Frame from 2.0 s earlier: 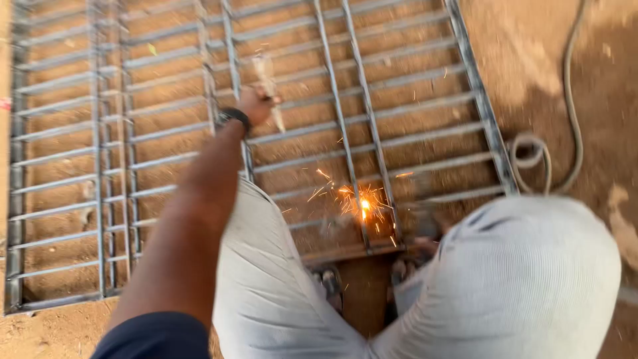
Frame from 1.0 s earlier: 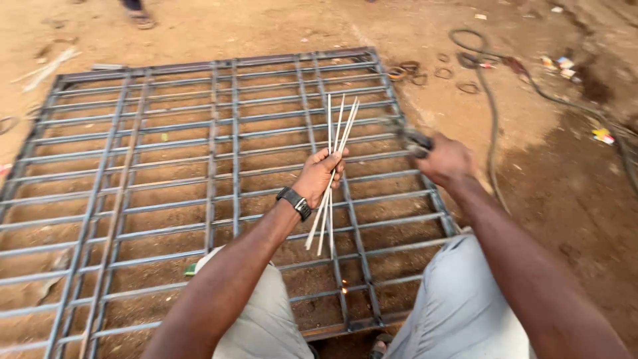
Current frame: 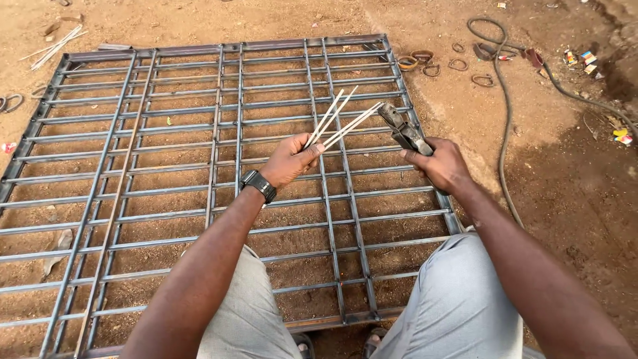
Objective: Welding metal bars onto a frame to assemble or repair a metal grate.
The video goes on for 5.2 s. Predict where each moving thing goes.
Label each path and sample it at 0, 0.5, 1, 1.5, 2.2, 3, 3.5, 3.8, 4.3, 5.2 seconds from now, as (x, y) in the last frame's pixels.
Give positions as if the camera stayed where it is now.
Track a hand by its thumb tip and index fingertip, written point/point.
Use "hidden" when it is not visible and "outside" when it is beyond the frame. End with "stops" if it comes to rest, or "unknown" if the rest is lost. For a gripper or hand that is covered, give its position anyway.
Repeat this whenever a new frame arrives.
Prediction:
bundle of white welding rods: (321, 138) (316, 138) (314, 141) (314, 130) (230, 122) (220, 159) (227, 148) (235, 136) (230, 142) (221, 160)
black electrode holder: (406, 132) (399, 137) (395, 143) (411, 153) (553, 261) (515, 259) (550, 296) (555, 312) (551, 325) outside
single welding rod: hidden hidden hidden hidden hidden (464, 211) (471, 196) (502, 173) (513, 178) (596, 257)
left hand: (321, 147)/(322, 151) (318, 148)/(315, 154) (315, 152)/(308, 156) (307, 135)/(303, 134) (234, 125)/(230, 137) (227, 149)/(227, 146) (233, 139)/(236, 143) (238, 136)/(237, 143) (235, 147)/(232, 154) (229, 150)/(231, 160)
right hand: (405, 155)/(416, 158) (401, 160)/(411, 158) (398, 164)/(408, 162) (412, 167)/(411, 155) (539, 280)/(563, 242) (528, 305)/(531, 276) (541, 332)/(556, 299) (568, 344)/(550, 310) (568, 350)/(539, 313) outside

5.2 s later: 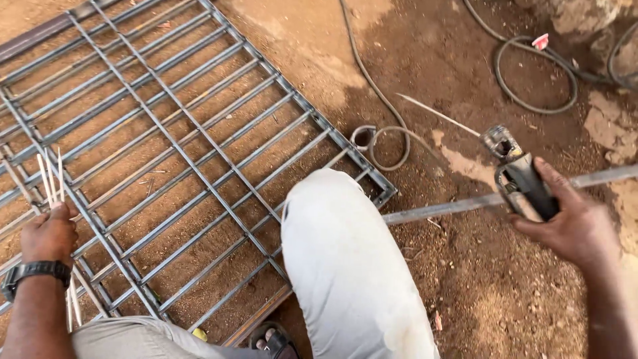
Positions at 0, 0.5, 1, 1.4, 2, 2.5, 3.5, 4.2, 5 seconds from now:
bundle of white welding rods: (60, 221) (62, 222) (66, 225) (65, 222) (67, 222) (73, 221) stops
black electrode holder: (520, 177) (444, 198) (448, 204) (453, 207) (446, 207) (498, 216) (456, 201) (448, 197) (445, 205)
single welding rod: (440, 115) (396, 145) (400, 148) (403, 152) (400, 151) (454, 146) (410, 143) (404, 138) (403, 146)
left hand: (60, 204)/(74, 213) (66, 209)/(75, 216) (70, 206)/(81, 217) (72, 202)/(82, 213) (74, 203)/(84, 214) (80, 203)/(88, 213) (78, 205)/(86, 214) (80, 205)/(89, 214) (81, 201)/(91, 213)
right hand: (512, 219)/(541, 161) (438, 232)/(465, 188) (439, 238)/(468, 192) (446, 247)/(476, 199) (439, 242)/(470, 198) (497, 209)/(500, 202) (443, 229)/(481, 188) (430, 231)/(467, 185) (431, 240)/(467, 197)

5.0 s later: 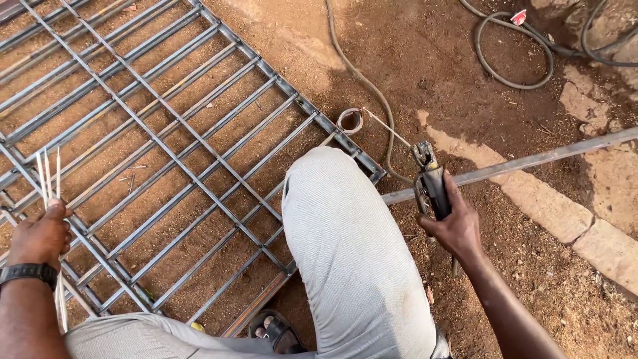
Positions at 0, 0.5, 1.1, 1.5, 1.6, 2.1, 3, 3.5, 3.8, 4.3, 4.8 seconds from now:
black electrode holder: (432, 183) (433, 186) (429, 184) (427, 182) (429, 183) (430, 184) (458, 188) (437, 178) (432, 181) (427, 180) (455, 183)
single welding rod: (388, 128) (392, 133) (386, 131) (387, 129) (394, 135) (387, 130) (416, 120) (395, 121) (388, 126) (380, 129) (411, 115)
right hand: (420, 218)/(453, 173) (421, 224)/(453, 175) (419, 220)/(450, 172) (420, 216)/(447, 169) (419, 218)/(448, 171) (419, 221)/(449, 172) (449, 192)/(463, 170) (424, 202)/(461, 165) (419, 214)/(453, 170) (422, 217)/(437, 168) (445, 199)/(469, 172)

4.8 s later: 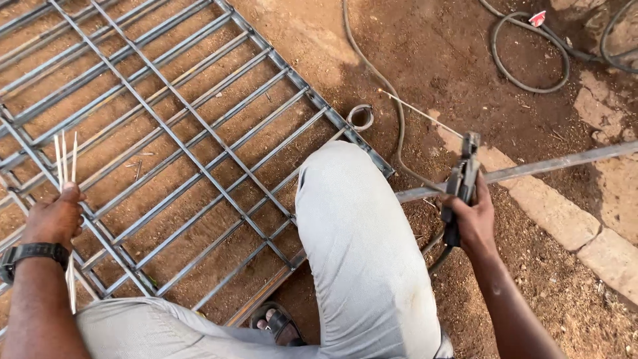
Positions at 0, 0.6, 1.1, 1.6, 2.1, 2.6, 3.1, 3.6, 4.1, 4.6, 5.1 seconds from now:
black electrode holder: (463, 184) (448, 185) (445, 179) (447, 182) (443, 184) (441, 183) (476, 183) (393, 174) (436, 182) (429, 186) (462, 197)
single welding rod: (422, 114) (412, 132) (402, 122) (406, 128) (401, 129) (400, 129) (425, 124) (412, 122) (400, 120) (393, 127) (427, 127)
right hand: (452, 200)/(478, 174) (432, 216)/(473, 175) (429, 212)/(467, 170) (431, 216)/(470, 173) (429, 218)/(465, 175) (428, 215)/(465, 172) (469, 186)/(472, 170) (405, 204)/(401, 153) (423, 212)/(462, 171) (417, 218)/(452, 174) (449, 208)/(463, 188)

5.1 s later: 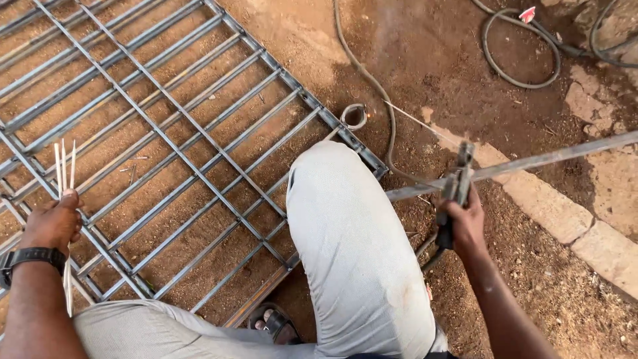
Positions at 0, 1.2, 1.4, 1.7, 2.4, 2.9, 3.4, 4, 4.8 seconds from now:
black electrode holder: (457, 191) (422, 192) (422, 192) (420, 191) (418, 188) (461, 188) (419, 184) (451, 196) (429, 187)
single welding rod: (421, 123) (392, 150) (390, 143) (386, 136) (382, 132) (432, 112) (383, 125) (418, 129) (390, 129)
right hand: (444, 203)/(458, 183) (409, 230)/(439, 178) (409, 228)/(439, 178) (406, 226)/(436, 176) (407, 222)/(438, 175) (449, 199)/(463, 179) (409, 217)/(442, 171) (447, 196)/(451, 187) (417, 220)/(448, 179)

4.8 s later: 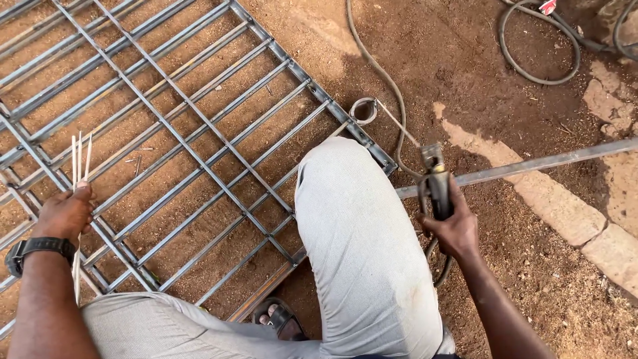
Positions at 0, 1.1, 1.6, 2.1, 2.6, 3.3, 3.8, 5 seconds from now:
black electrode holder: (437, 183) (437, 184) (437, 186) (437, 185) (436, 184) (486, 178) (447, 177) (433, 186)
single welding rod: (399, 124) (397, 126) (397, 126) (398, 126) (398, 126) (446, 117) (405, 118) (393, 127)
right hand: (423, 216)/(457, 176) (419, 220)/(459, 180) (419, 218)/(460, 179) (418, 217)/(458, 177) (420, 216)/(458, 175) (491, 170)/(481, 160) (435, 208)/(474, 167) (424, 220)/(454, 175)

